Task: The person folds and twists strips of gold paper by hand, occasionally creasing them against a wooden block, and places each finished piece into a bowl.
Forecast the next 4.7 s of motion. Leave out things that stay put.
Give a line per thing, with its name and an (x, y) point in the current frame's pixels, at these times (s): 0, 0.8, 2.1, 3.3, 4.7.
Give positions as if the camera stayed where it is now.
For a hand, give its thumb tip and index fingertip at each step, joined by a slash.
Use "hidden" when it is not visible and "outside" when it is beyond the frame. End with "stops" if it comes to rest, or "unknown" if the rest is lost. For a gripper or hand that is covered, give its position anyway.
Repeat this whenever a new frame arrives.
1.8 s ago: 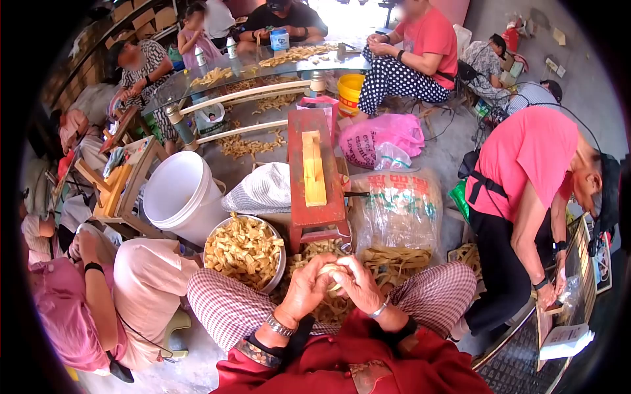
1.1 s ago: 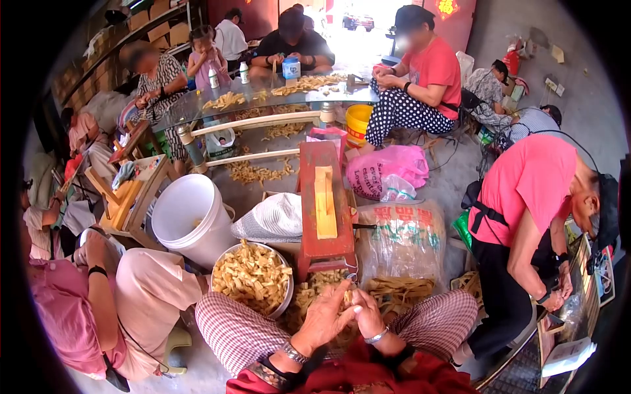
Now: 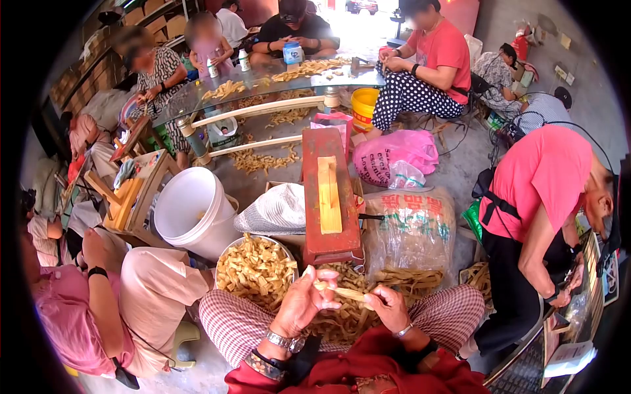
gold paper strip: (347, 293) (332, 274) (341, 215) (347, 237) (323, 312)
left hand: (308, 268)/(334, 278) (312, 261)/(314, 267) (323, 215)/(318, 202) (334, 235)/(327, 224) (326, 294)/(342, 301)
right hand: (367, 298)/(371, 301) (353, 279)/(357, 285) (344, 223)/(352, 210) (348, 244)/(348, 233) (327, 321)/(325, 330)

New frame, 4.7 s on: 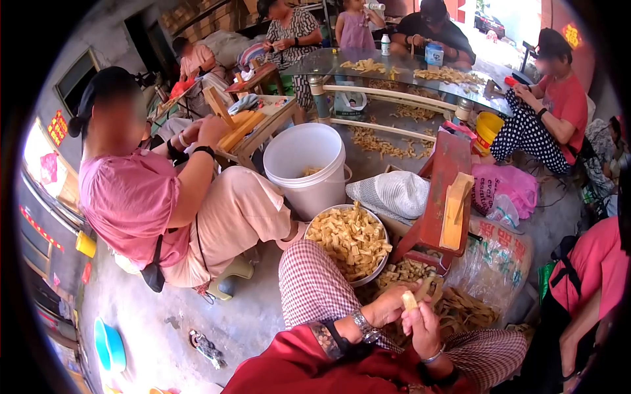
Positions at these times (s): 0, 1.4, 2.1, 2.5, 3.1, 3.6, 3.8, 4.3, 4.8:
gold paper strip: (411, 298) (424, 315) (426, 311) (422, 322) (428, 310) (429, 288) (424, 282) (439, 255) (463, 218)
left hand: (421, 283)/(429, 296) (428, 311)/(440, 300) (434, 311)/(443, 299) (427, 305)/(439, 318) (413, 279)/(427, 294) (427, 277)/(426, 280) (429, 274)/(430, 278) (432, 238)/(431, 244) (448, 204)/(443, 206)
right hand: (414, 308)/(405, 316) (439, 311)/(430, 308) (431, 307)/(436, 296) (445, 313)/(439, 309) (441, 319)/(444, 321) (436, 305)/(436, 304) (427, 293)/(426, 289) (460, 268)/(458, 277) (472, 224)/(474, 228)

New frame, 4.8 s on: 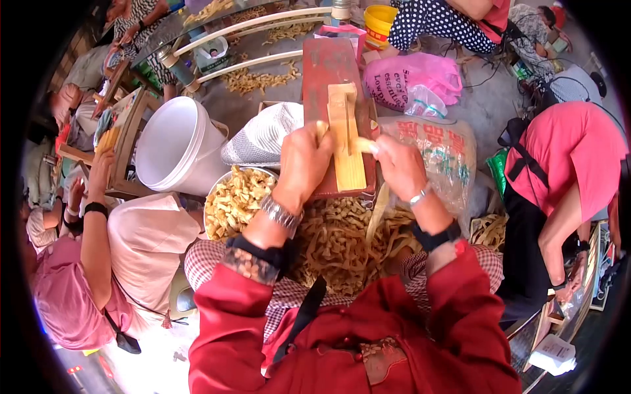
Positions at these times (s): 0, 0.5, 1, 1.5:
gold paper strip: (359, 144) (302, 293) (337, 276) (335, 292)
left hand: (329, 133)/(323, 139) (332, 256)/(340, 260) (327, 276)/(332, 282) (331, 285)/(327, 278)
right hand: (375, 146)/(381, 150) (312, 292)/(312, 286) (346, 252)/(333, 246) (338, 277)/(335, 283)

